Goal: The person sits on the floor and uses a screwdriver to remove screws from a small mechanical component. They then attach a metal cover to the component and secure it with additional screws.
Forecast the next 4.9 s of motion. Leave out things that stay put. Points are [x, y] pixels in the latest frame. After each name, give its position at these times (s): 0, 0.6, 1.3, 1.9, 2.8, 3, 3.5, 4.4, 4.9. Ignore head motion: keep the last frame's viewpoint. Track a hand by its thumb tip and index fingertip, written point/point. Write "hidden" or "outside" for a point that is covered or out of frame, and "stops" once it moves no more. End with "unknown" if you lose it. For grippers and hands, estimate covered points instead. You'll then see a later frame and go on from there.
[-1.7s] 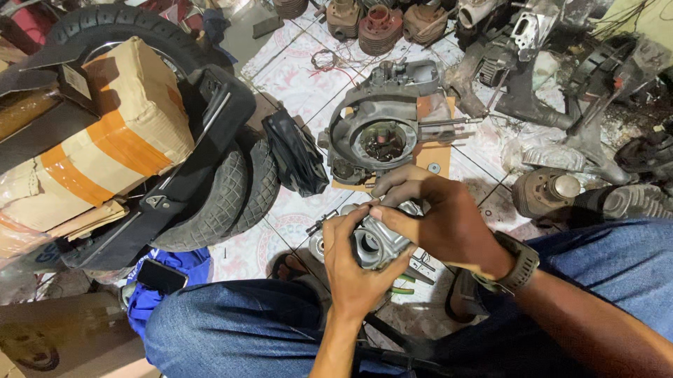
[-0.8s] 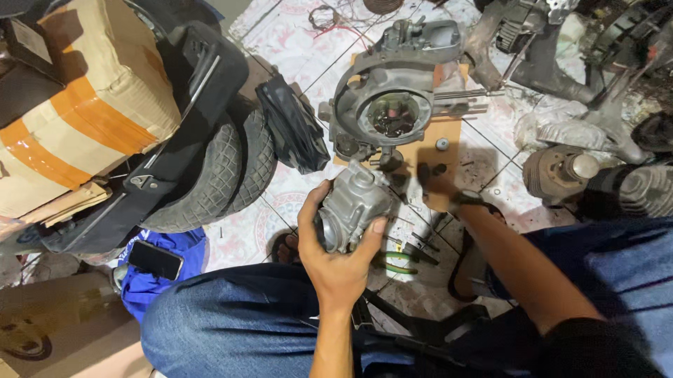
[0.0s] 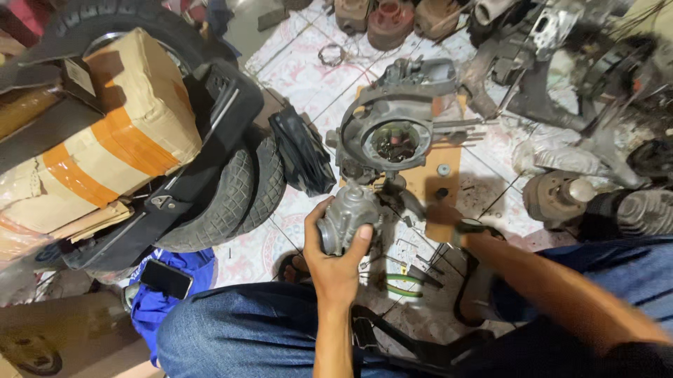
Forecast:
silver metal carburetor: [350, 218] [366, 245] [357, 250] [369, 245] [296, 256] [299, 259] [316, 246] [333, 258] [335, 265]
screwdriver with grey and orange handle: [413, 204] [365, 192] [355, 204] [364, 203] [320, 213] [323, 215] [346, 211] [345, 216] [345, 218]
left hand: [366, 229]/[333, 202] [373, 270]/[352, 216] [363, 280]/[347, 213] [376, 271]/[357, 213] [301, 293]/[288, 227] [303, 299]/[286, 220] [317, 282]/[301, 206] [339, 291]/[316, 226] [343, 300]/[318, 233]
right hand: [431, 225]/[432, 228] [405, 224]/[400, 214] [408, 233]/[397, 216] [414, 233]/[409, 229] [449, 211]/[432, 216] [449, 195]/[433, 202] [461, 187]/[480, 212] [424, 234]/[425, 240] [422, 243]/[418, 253]

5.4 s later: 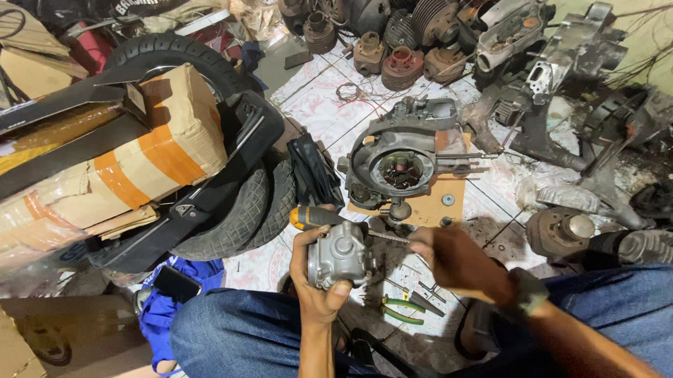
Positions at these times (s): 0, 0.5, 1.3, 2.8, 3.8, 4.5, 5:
silver metal carburetor: [339, 256] [363, 258] [393, 273] [394, 261] [390, 257] [398, 259] [404, 261]
screwdriver with grey and orange handle: [345, 223] [382, 201] [473, 136] [457, 148] [475, 156] [471, 153] [465, 154]
left hand: [348, 284]/[329, 232] [375, 289]/[350, 234] [411, 303]/[385, 244] [416, 284]/[385, 234] [412, 277]/[379, 230] [417, 279]/[386, 232] [422, 281]/[393, 233]
right hand: [411, 248]/[418, 260] [428, 225]/[412, 226] [427, 208]/[424, 167] [422, 207]/[411, 186] [423, 197]/[406, 194] [419, 200]/[409, 199] [411, 209]/[422, 201]

